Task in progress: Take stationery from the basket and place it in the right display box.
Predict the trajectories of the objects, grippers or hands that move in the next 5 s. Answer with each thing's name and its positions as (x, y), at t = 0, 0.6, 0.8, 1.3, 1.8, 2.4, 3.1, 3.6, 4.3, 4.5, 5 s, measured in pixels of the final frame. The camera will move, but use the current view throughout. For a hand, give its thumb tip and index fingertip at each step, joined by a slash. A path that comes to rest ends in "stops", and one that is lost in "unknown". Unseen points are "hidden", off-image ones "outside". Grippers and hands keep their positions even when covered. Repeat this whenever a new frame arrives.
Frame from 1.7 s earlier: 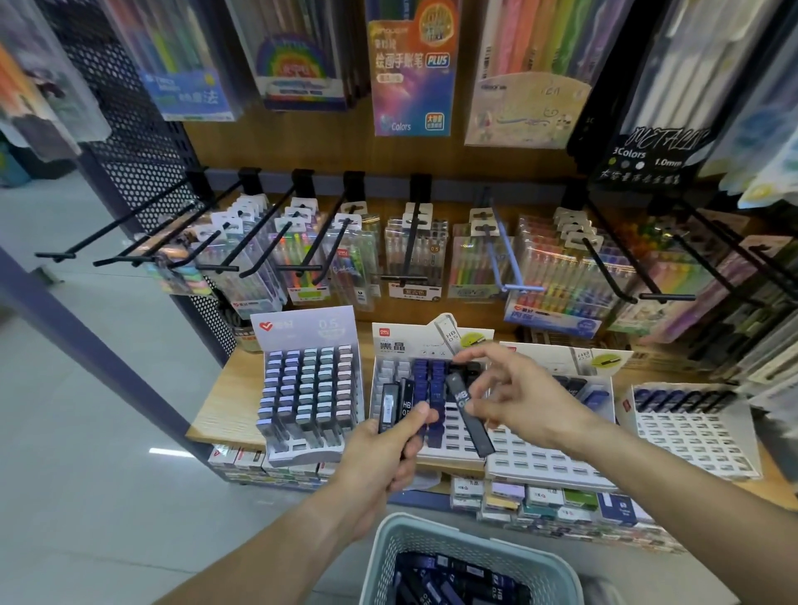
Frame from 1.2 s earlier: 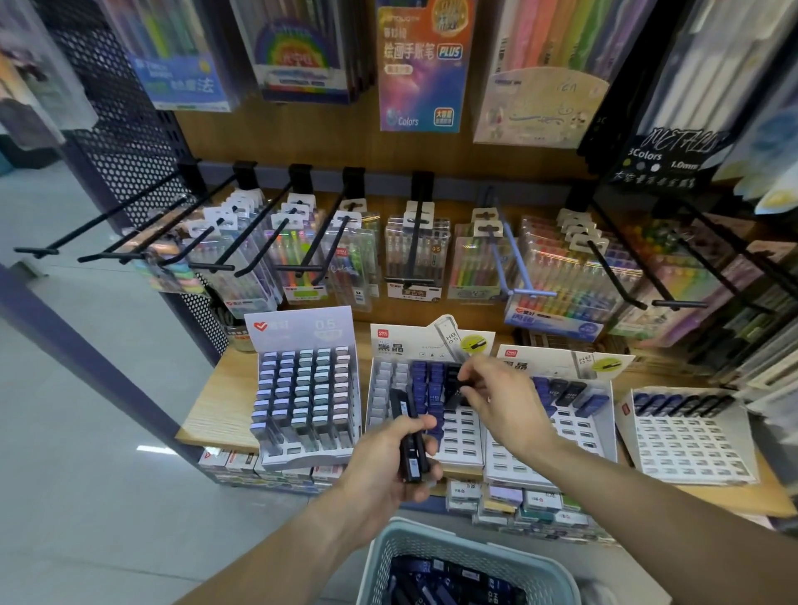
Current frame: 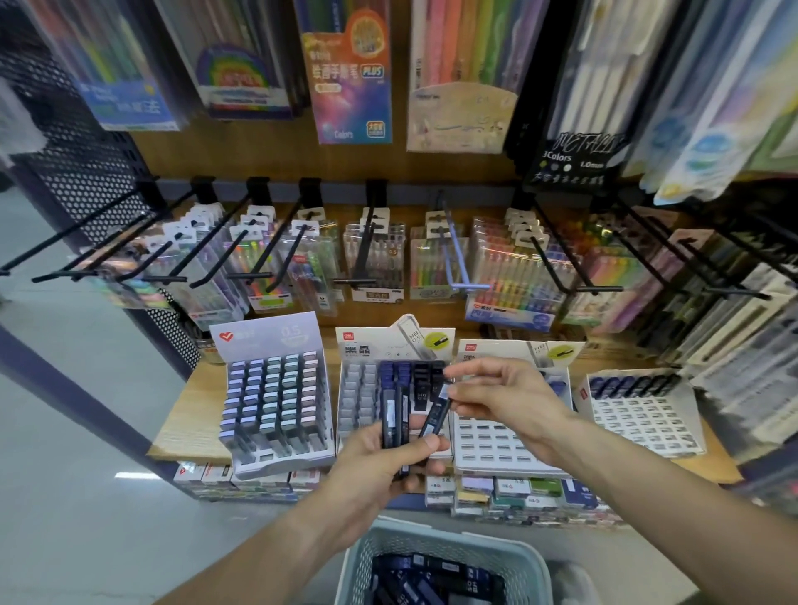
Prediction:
black pencil lead case: (435, 417) (443, 420) (456, 383) (442, 393) (437, 394) hidden hidden hidden hidden hidden hidden
black pencil lead case: (404, 427) (417, 434) (395, 434) (392, 430) (394, 428) (421, 436) (435, 409) (443, 447) (429, 395) (424, 401) (417, 400)
black pencil lead case: (389, 424) (402, 436) (382, 435) (382, 435) (387, 436) (407, 443) (377, 424) (384, 427) (366, 436) (366, 435) (385, 428)
left hand: (439, 444)/(429, 428) (438, 430)/(442, 430) (417, 432)/(420, 433) (390, 433)/(415, 428) (402, 432)/(405, 424) (430, 435)/(441, 431) (426, 432)/(425, 429) (432, 429)/(422, 428) (368, 427)/(395, 427) (370, 427)/(383, 423) (385, 444)/(376, 427)
right hand: (448, 395)/(447, 380) (457, 395)/(459, 378) (471, 368)/(479, 355) (452, 393)/(444, 386) (451, 386)/(437, 378) (419, 402)/(416, 390) (463, 412)/(458, 381) (430, 422)/(418, 390) (437, 388)/(431, 380) (430, 397)/(423, 388) (425, 383)/(415, 374)

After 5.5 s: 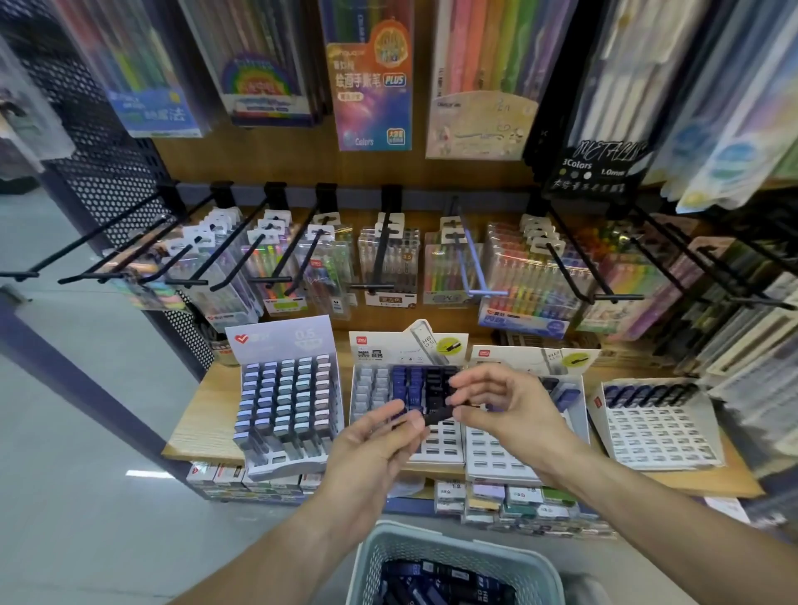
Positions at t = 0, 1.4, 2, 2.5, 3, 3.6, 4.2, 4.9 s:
black pencil lead case: (430, 417) (452, 409) stops
left hand: (423, 429)/(409, 405) (400, 467)/(415, 395) (404, 465)/(420, 402) outside/(410, 590) outside outside/(436, 570) (417, 598)/(421, 572) (440, 584)/(450, 592)
right hand: (454, 416)/(453, 387) (460, 406)/(451, 401) (458, 418)/(451, 400) outside outside/(459, 602) outside/(464, 589) outside (445, 596)/(448, 584)

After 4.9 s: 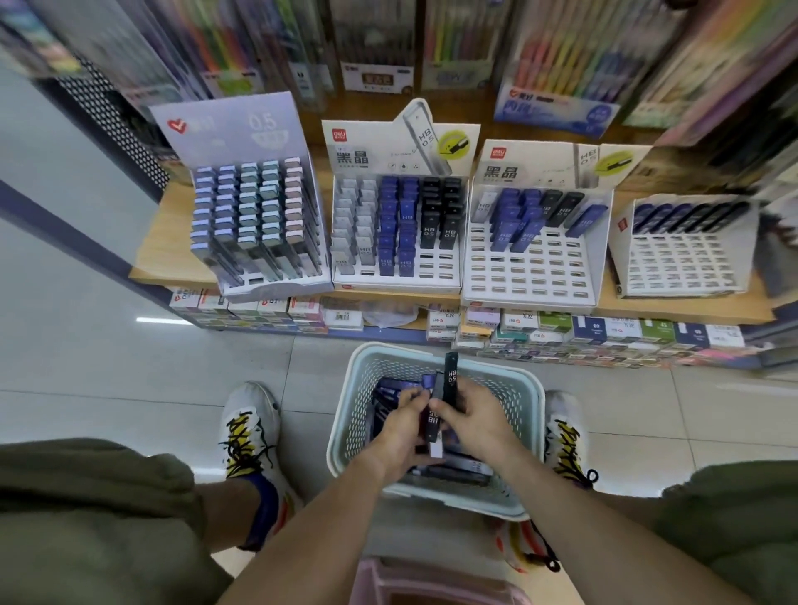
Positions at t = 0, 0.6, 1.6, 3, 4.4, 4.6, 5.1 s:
black pencil lead case: (450, 380) (437, 328) (443, 222) hidden hidden hidden hidden
blue pencil lead case: (428, 390) hidden (397, 202) (422, 225) (533, 226) (526, 230) hidden
black pencil lead case: (431, 418) (419, 381) (376, 208) (371, 241) (494, 254) (488, 259) (491, 253)
white translucent pencil lead case: (436, 443) hidden hidden (383, 244) (478, 264) (472, 268) (466, 259)
left hand: (427, 393)/(436, 399) (424, 326)/(447, 355) (459, 222)/(429, 233) (430, 254)/(412, 240) (505, 249)/(494, 243) (496, 260)/(479, 249) (495, 258)/(498, 253)
right hand: (431, 401)/(434, 392) (424, 359)/(421, 344) (447, 197)/(437, 170) (443, 212)/(440, 184) (544, 221)/(540, 206) (538, 227)/(532, 213) (508, 200)/(503, 184)

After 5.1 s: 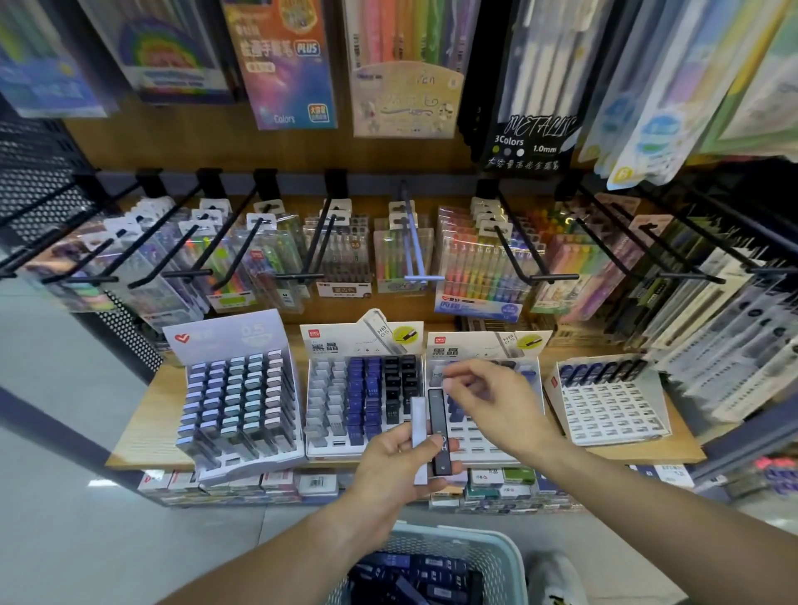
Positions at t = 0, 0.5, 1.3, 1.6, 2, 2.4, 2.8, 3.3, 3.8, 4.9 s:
black pencil lead case: (439, 432) (398, 430) (410, 399) (406, 407) hidden hidden hidden hidden hidden hidden
white translucent pencil lead case: (419, 439) (367, 422) (357, 452) (358, 451) (358, 458) (335, 442) (335, 459) (323, 425) (323, 430) (329, 430)
left hand: (442, 437)/(445, 430) (407, 422)/(397, 433) (357, 454)/(359, 449) (360, 460)/(357, 449) (358, 479)/(353, 453) (329, 456)/(319, 431) (333, 446)/(329, 419) (315, 475)/(309, 420) (316, 474)/(314, 413) (323, 476)/(325, 419)
right hand: (447, 386)/(442, 373) (413, 456)/(410, 453) (420, 395)/(410, 385) (415, 404)/(405, 395) (359, 422)/(356, 402) (361, 440)/(372, 424) (342, 427)/(347, 410) (331, 413)/(325, 407) (326, 426)/(323, 418) (329, 433)/(330, 427)

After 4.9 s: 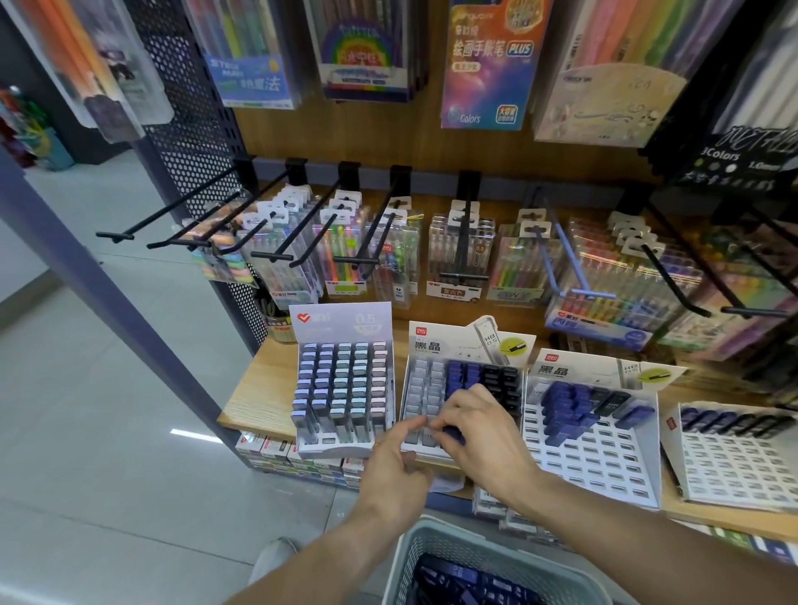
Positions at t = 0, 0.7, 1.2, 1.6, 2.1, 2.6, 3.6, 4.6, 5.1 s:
clear lead case with lavender cap: hidden hidden hidden hidden hidden hidden (493, 579) (514, 455) (476, 446)
bunch of black and clear lead cases: hidden hidden hidden hidden hidden outside (508, 599) (545, 468) (501, 462)
left hand: (422, 474)/(429, 418) (472, 579)/(485, 543) outside outside outside outside outside (599, 515)/(585, 514) (546, 485)/(524, 489)
right hand: (430, 434)/(431, 428) outside/(529, 591) outside outside outside outside outside/(477, 595) (512, 471)/(497, 439) (486, 425)/(476, 409)

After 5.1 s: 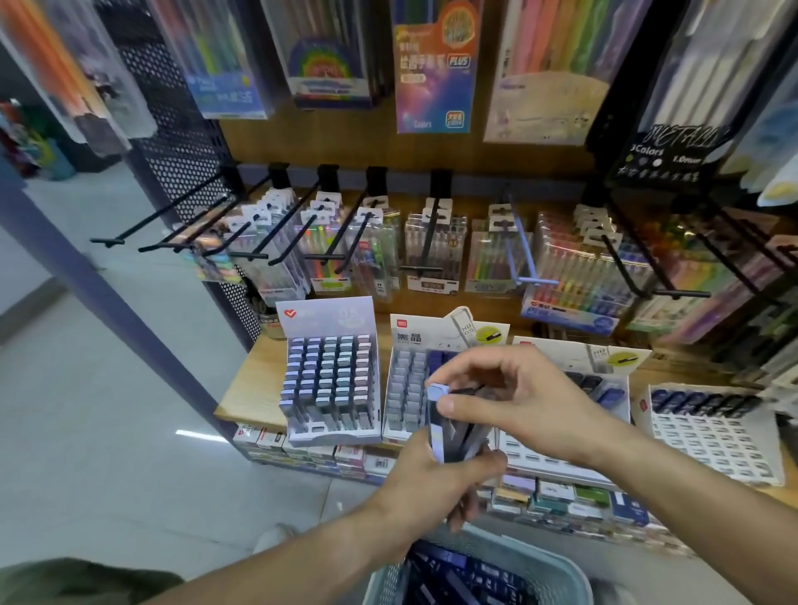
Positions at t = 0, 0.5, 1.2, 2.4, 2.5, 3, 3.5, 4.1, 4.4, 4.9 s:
clear lead case with lavender cap: (438, 424) (421, 424) (345, 377) (300, 416) (300, 415) hidden hidden hidden hidden hidden
white translucent pencil lead case: hidden hidden (344, 455) hidden hidden (328, 430) (491, 429) (512, 447) (513, 440) (511, 454)
bunch of black and clear lead cases: (464, 439) (451, 445) (327, 470) (281, 443) (275, 441) (315, 444) (419, 449) (445, 452) (440, 461) (426, 469)
left hand: (504, 458)/(484, 462) (486, 476)/(473, 486) (379, 483)/(358, 498) (315, 443)/(313, 448) (310, 440)/(306, 449) (367, 439)/(359, 456) (479, 461)/(491, 454) (498, 457)/(498, 457) (495, 465)/(494, 463) (485, 480)/(488, 468)
right hand: (442, 403)/(435, 389) (424, 381)/(414, 372) (363, 357)/(371, 342) (301, 401)/(301, 395) (298, 401)/(300, 395) (318, 404)/(314, 389) (512, 416)/(502, 377) (531, 414)/(537, 404) (530, 423)/(529, 399) (542, 451)/(540, 439)

